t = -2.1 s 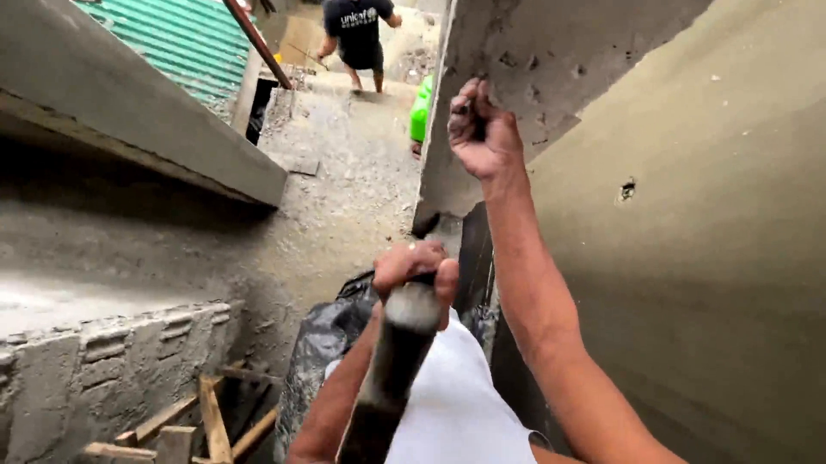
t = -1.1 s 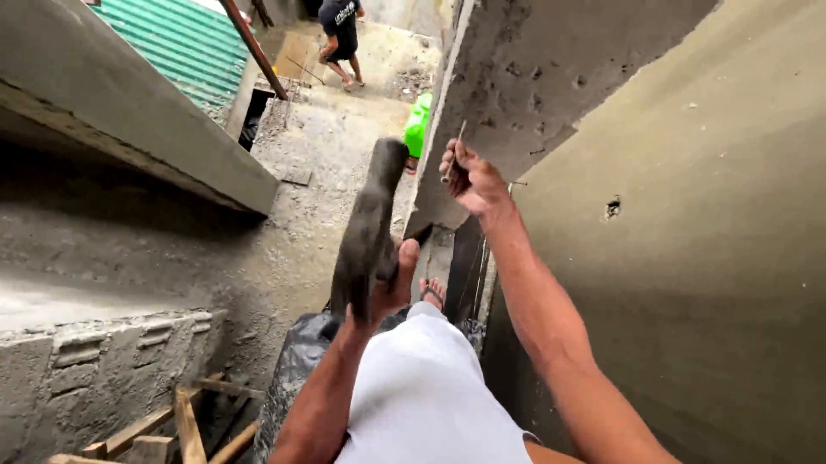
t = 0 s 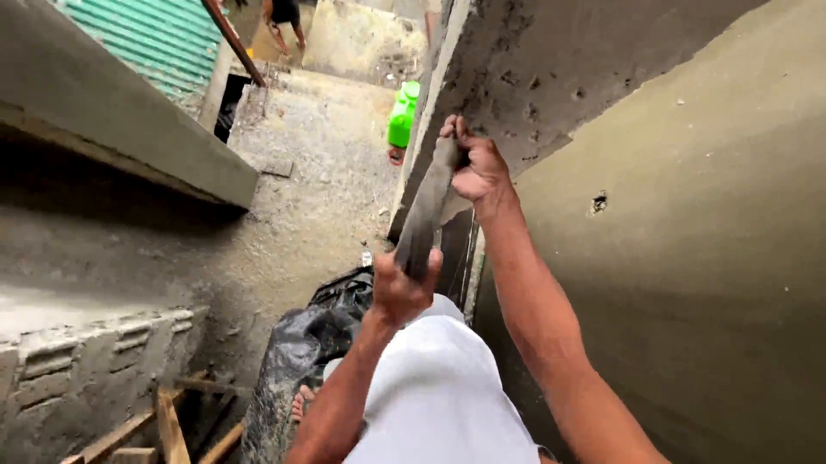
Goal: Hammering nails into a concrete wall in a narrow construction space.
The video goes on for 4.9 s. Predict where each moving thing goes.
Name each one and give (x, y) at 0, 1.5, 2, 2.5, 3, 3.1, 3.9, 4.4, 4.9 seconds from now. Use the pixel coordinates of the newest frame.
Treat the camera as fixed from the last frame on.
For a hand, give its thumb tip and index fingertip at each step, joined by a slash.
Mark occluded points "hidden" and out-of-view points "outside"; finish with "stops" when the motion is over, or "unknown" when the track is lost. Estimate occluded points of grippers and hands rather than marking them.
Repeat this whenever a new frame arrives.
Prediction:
claw hammer: (421, 229) (439, 210) (436, 208) (426, 218) (394, 262) (427, 191) (338, 304) (328, 315) (380, 273)
long steel nail: (460, 131) (486, 91) (489, 83) (483, 82) (482, 87) (482, 82) (492, 291) (559, 237) (626, 93)
left hand: (434, 250)/(416, 282) (457, 249)/(439, 277) (458, 239)/(445, 269) (454, 250)/(435, 285) (444, 262)/(431, 278) (460, 238)/(442, 269) (367, 328)/(357, 357) (353, 342)/(341, 361) (409, 317)/(380, 332)
right hand: (460, 122)/(453, 121) (499, 75)/(486, 75) (501, 63)/(494, 62) (501, 64)/(491, 69) (501, 68)/(490, 72) (498, 69)/(491, 69) (494, 291)/(492, 278) (567, 226)/(560, 246) (621, 91)/(611, 91)

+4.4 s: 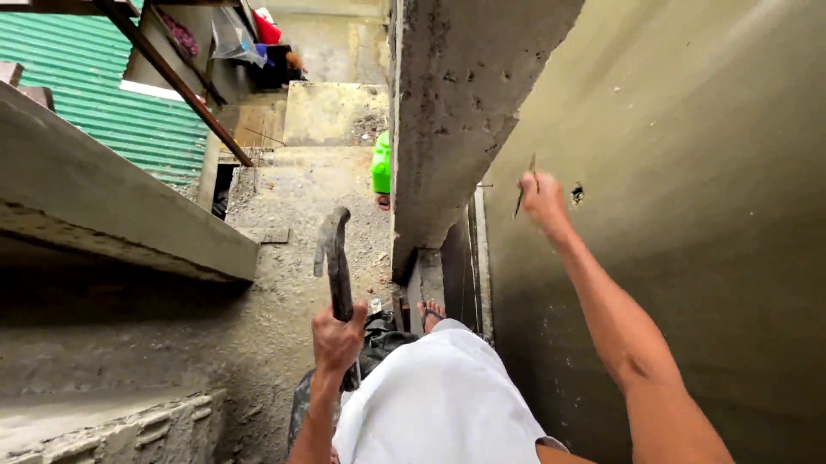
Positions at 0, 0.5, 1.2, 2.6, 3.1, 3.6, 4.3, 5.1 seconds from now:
claw hammer: (339, 284) (374, 216) (456, 163) (434, 288) (436, 286) (427, 280) (368, 177) (483, 128)
long steel nail: (524, 187) (516, 27) (483, 46) (478, 40) (475, 42) (469, 39) (541, 48) (520, 38)
left hand: (365, 303)/(357, 323) (404, 248)/(383, 269) (446, 198)/(437, 194) (454, 199)/(454, 214) (452, 191)/(444, 203) (424, 189)/(420, 206) (372, 206)/(390, 244) (473, 164)/(459, 188)
right hand: (528, 176)/(527, 195) (512, 27)/(506, 29) (475, 39)/(470, 43) (497, 32)/(471, 26) (491, 26)/(470, 26) (482, 30)/(461, 30) (538, 42)/(531, 53) (519, 37)/(509, 36)

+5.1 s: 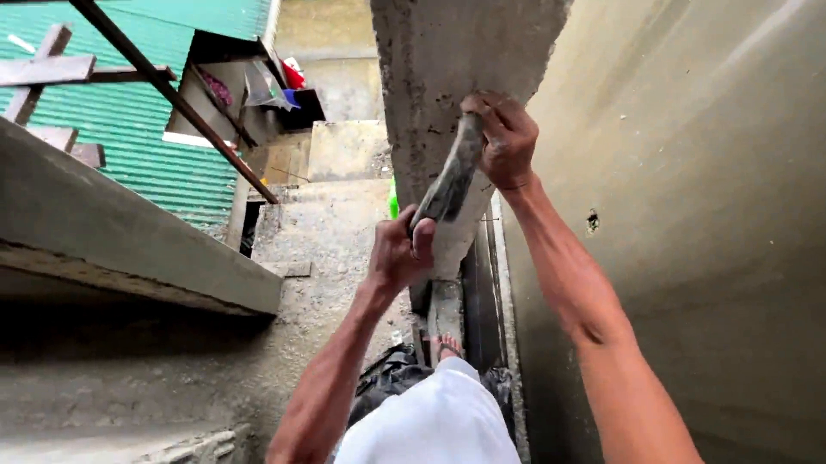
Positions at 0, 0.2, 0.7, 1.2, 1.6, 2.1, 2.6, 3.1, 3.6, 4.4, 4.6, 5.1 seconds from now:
claw hammer: (445, 191) (416, 256) (433, 235) (413, 207) (419, 182) (387, 217) (407, 200) (463, 194) (454, 183) (455, 240) (434, 197) (449, 214)
long steel nail: (472, 108) (471, 119) hidden hidden hidden (516, 134) (492, 99) hidden hidden (466, 116) (465, 115) (462, 111)
left hand: (436, 226)/(427, 246) (435, 270)/(431, 283) (415, 256)/(421, 272) (416, 258)/(414, 277) (414, 218)/(421, 247) (382, 257)/(405, 290) (372, 266)/(394, 269) (429, 248)/(422, 255) (430, 226)/(419, 246) (418, 268)/(402, 264) (422, 241)/(422, 260) (409, 269)/(412, 268)
right hand: (471, 108)/(463, 107) (481, 106)/(466, 109) (479, 107)/(463, 106) (487, 105)/(465, 99) (472, 117)/(467, 117) (510, 132)/(507, 131) (487, 100)/(487, 105) (477, 107)/(468, 109) (487, 108)/(469, 106) (470, 108)/(463, 115) (463, 107)/(456, 108) (466, 103)/(461, 109)

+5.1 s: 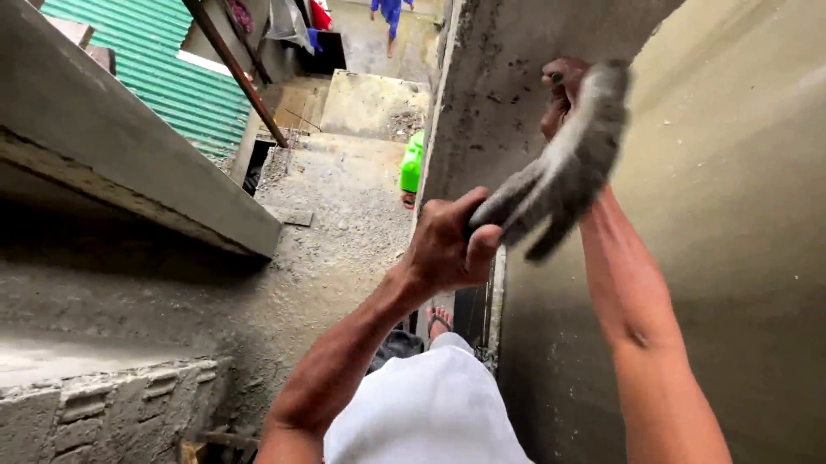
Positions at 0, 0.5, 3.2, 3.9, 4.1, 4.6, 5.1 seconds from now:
claw hammer: (542, 187) (554, 181) (312, 415) (427, 228) (467, 203) (535, 168) (537, 159)
long steel nail: (551, 79) (546, 80) (483, 204) (551, 94) (574, 79) (605, 63) (608, 62)
left hand: (495, 237)/(479, 237) (502, 226)/(490, 230) (310, 421)/(299, 413) (454, 253)/(432, 277) (492, 243)/(458, 269) (525, 209)/(505, 220) (523, 200)/(508, 219)
right hand: (557, 70)/(551, 77) (564, 84)/(540, 79) (548, 220)/(521, 210) (562, 97)/(559, 88) (592, 73)/(588, 63) (617, 59)/(610, 56) (614, 62)/(611, 55)

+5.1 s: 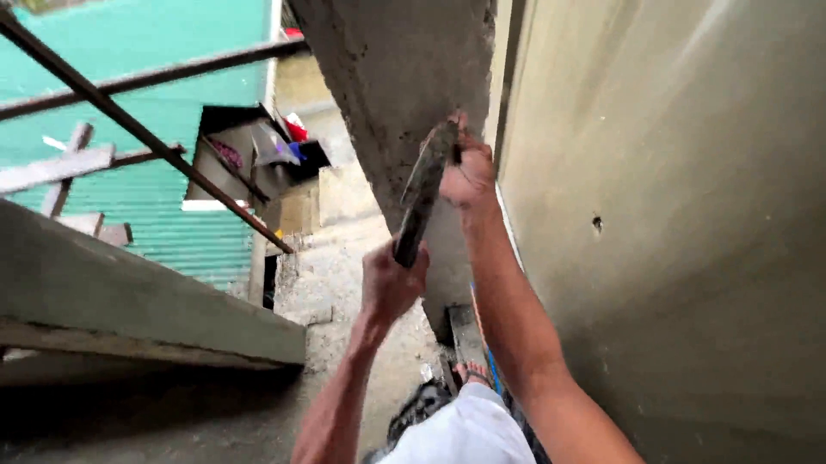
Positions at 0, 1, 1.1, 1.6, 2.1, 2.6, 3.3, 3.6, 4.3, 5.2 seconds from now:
claw hammer: (419, 213) (431, 219) (435, 229) (414, 228) (415, 211) (418, 209) (394, 307) (376, 289) (395, 227) (346, 372)
long steel nail: (458, 117) (455, 118) (454, 125) (454, 125) (455, 117) (456, 147) (457, 182) (421, 186) (419, 121) (416, 124)
left hand: (423, 248)/(415, 268) (428, 263)/(418, 275) (431, 271)/(413, 283) (414, 260)/(402, 280) (421, 254)/(409, 270) (408, 255)/(403, 268) (409, 336)/(403, 349) (391, 315)/(382, 343) (405, 257)/(394, 274) (376, 278)/(382, 317)
right hand: (463, 115)/(457, 112) (470, 127)/(456, 123) (477, 130)/(459, 116) (460, 119)/(454, 118) (454, 127)/(458, 112) (452, 126)/(452, 116) (462, 166)/(457, 164) (433, 172)/(426, 170) (426, 114)/(417, 111) (423, 116)/(418, 119)

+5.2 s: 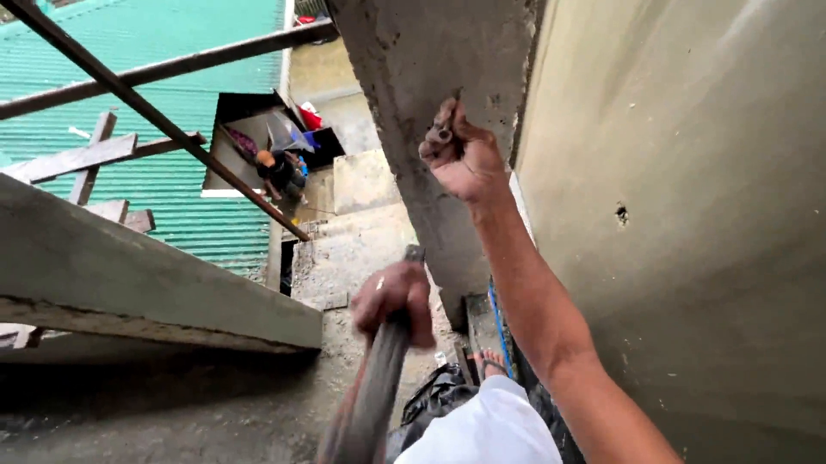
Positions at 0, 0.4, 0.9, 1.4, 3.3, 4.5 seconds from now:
claw hammer: (381, 367) (376, 257) (403, 214) (411, 206) outside (410, 214)
long steel nail: (450, 113) (447, 114) (454, 108) (454, 102) (485, 286) (407, 104)
left hand: (411, 273)/(417, 313) (421, 266)/(414, 290) (433, 251)/(419, 283) (435, 240)/(427, 266) outside (431, 247)/(412, 285)
right hand: (457, 105)/(453, 108) (456, 97)/(451, 102) (462, 100)/(451, 102) (458, 98)/(453, 95) (480, 280)/(479, 285) (419, 109)/(415, 101)

